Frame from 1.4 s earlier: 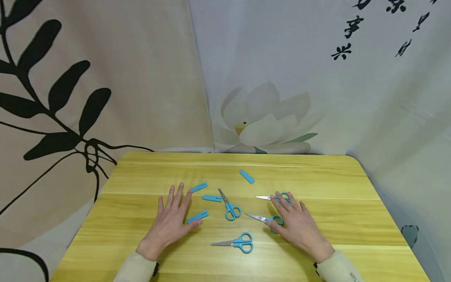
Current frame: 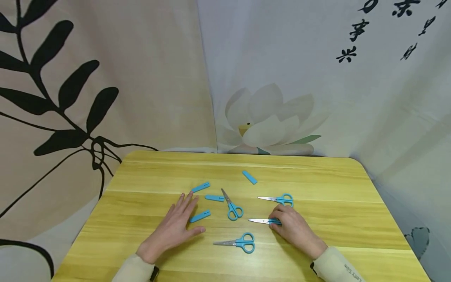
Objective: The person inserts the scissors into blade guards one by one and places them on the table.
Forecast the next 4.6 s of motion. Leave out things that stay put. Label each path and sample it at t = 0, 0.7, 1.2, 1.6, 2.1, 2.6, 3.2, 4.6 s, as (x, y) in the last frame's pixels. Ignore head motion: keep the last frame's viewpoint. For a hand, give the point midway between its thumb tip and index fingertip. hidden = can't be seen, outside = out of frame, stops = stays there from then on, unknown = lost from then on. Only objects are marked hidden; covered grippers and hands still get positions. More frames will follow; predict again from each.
blue-handled scissors: (268, 222) (270, 221) (273, 218) (274, 209) (266, 209) (258, 207) (253, 206) (245, 202)
blue blade guard: (200, 216) (202, 216) (202, 216) (201, 216) (205, 210) (215, 205) (221, 205) (228, 202)
left hand: (197, 212) (202, 215) (199, 216) (199, 216) (204, 211) (212, 206) (218, 206) (225, 202)
right hand: (266, 223) (267, 223) (270, 219) (272, 212) (263, 210) (256, 208) (250, 207) (241, 203)

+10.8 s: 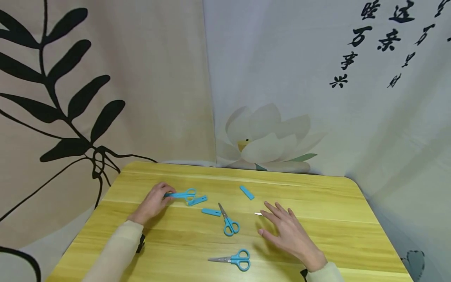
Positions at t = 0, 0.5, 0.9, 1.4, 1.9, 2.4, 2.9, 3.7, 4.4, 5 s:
blue-handled scissors: (182, 195) (179, 195) (173, 181) stops
blue blade guard: (173, 195) (170, 196) (170, 183) stops
blue-handled scissors: (227, 219) (227, 219) (227, 219) (227, 219) (227, 219) (230, 215) (236, 217) (242, 205) (242, 207) (236, 207)
blue blade guard: (211, 212) (211, 212) (211, 212) (211, 212) (211, 212) (211, 212) (211, 212) (207, 205) stops
left hand: (171, 196) (168, 196) (176, 193) (190, 208) (191, 219) (191, 222) (196, 221) (205, 205) stops
right hand: (256, 221) (255, 221) (249, 220) (229, 220) (219, 219) (225, 218) (235, 219) (244, 209) (244, 212) (240, 213)

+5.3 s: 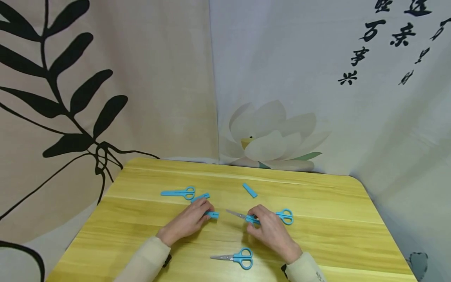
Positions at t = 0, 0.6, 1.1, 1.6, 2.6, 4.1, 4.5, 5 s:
blue-handled scissors: (247, 218) (250, 211) (254, 211) (253, 213) (250, 215) (246, 217) stops
blue blade guard: (211, 215) (215, 212) (217, 212) (218, 212) (221, 210) (227, 214) stops
left hand: (208, 215) (214, 213) (216, 214) (217, 214) (219, 212) (224, 215) stops
right hand: (245, 221) (247, 214) (252, 213) (251, 215) (246, 217) (243, 219) stops

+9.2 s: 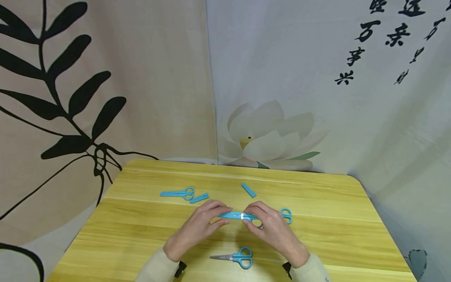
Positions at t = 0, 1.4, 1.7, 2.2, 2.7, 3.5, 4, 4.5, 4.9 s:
blue-handled scissors: (245, 216) (242, 218) (241, 218) (239, 220) (239, 222) (226, 224) (193, 217) (179, 213) (176, 211)
blue blade guard: (230, 215) (230, 216) (230, 216) (228, 219) (227, 222) (216, 224) (184, 217) (169, 213) (167, 210)
left hand: (227, 217) (227, 218) (227, 217) (225, 220) (225, 224) (210, 225) (180, 218) (167, 214) (166, 211)
right hand: (239, 218) (237, 219) (237, 219) (234, 222) (234, 223) (235, 214) (245, 212) (247, 214) (249, 214)

